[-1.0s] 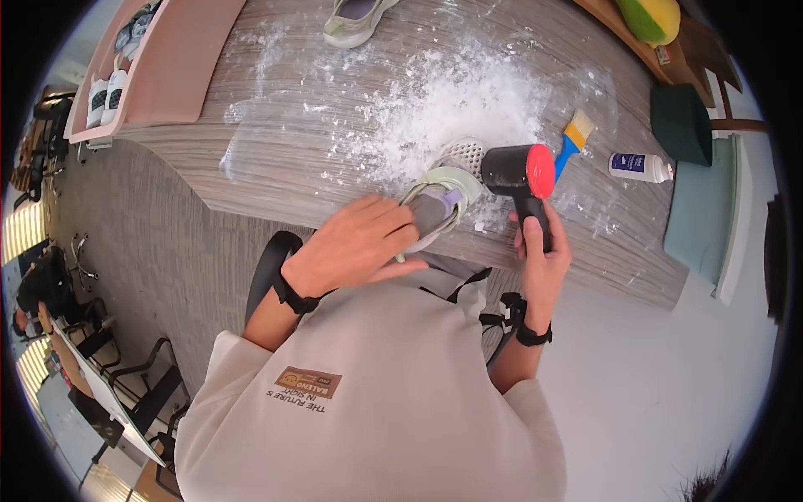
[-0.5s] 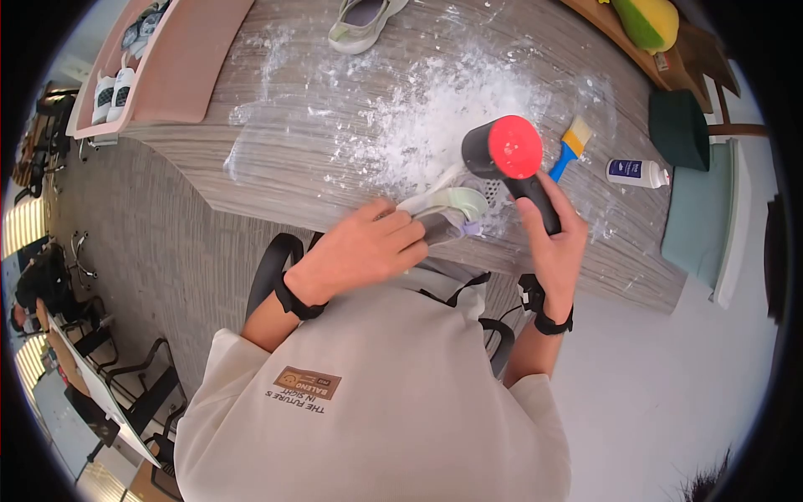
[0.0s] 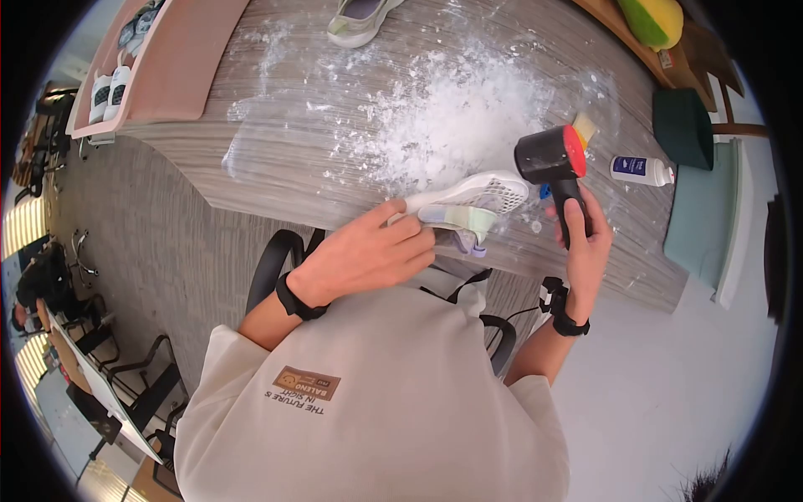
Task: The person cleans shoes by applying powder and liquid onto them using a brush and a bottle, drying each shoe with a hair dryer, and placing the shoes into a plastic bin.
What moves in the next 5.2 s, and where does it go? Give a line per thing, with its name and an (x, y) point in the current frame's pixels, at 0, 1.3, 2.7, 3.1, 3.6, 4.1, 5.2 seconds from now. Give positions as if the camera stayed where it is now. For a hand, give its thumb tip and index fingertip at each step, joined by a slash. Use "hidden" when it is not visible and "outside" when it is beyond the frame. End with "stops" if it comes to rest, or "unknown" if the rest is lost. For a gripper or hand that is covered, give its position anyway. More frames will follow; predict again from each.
white and pale green mesh sneaker: (467, 207) (455, 175) (459, 170) (465, 181) (449, 192) (463, 180) (467, 161)
black and red hair dryer: (552, 161) (549, 164) (544, 148) (544, 136) (527, 151) (566, 174) (537, 170)
left hand: (408, 249)/(409, 251) (413, 212)/(407, 196) (418, 210)/(415, 198) (423, 229)/(427, 220) (405, 225)/(429, 212) (405, 223)/(431, 210) (423, 196)/(435, 182)
right hand: (566, 201)/(567, 181) (554, 208)/(557, 184) (552, 188)/(550, 168) (552, 182)/(557, 156) (543, 202)/(557, 168) (564, 222)/(576, 194) (538, 218)/(550, 190)

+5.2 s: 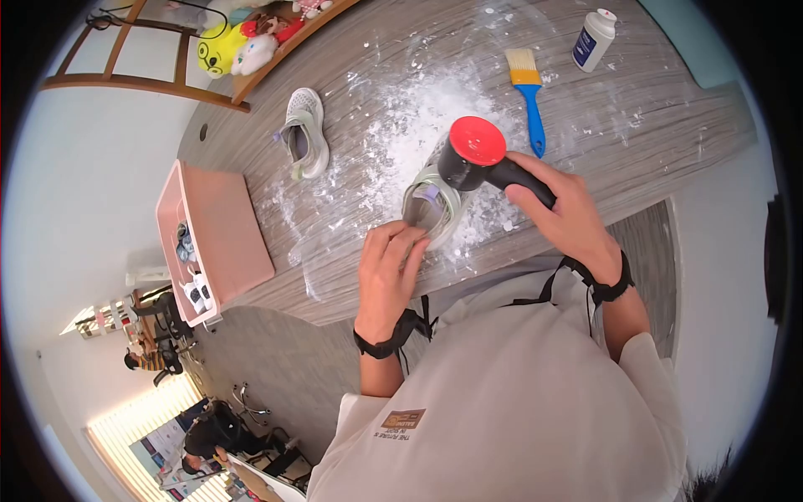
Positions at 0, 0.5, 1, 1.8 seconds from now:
white and pale green mesh sneaker: (434, 195) (439, 187) (422, 182) (437, 197)
black and red hair dryer: (478, 156) (502, 166) (456, 244) (570, 102)
right hand: (512, 193)/(508, 158) (527, 210)/(525, 174) (496, 264)/(480, 219) (592, 155)/(594, 111)

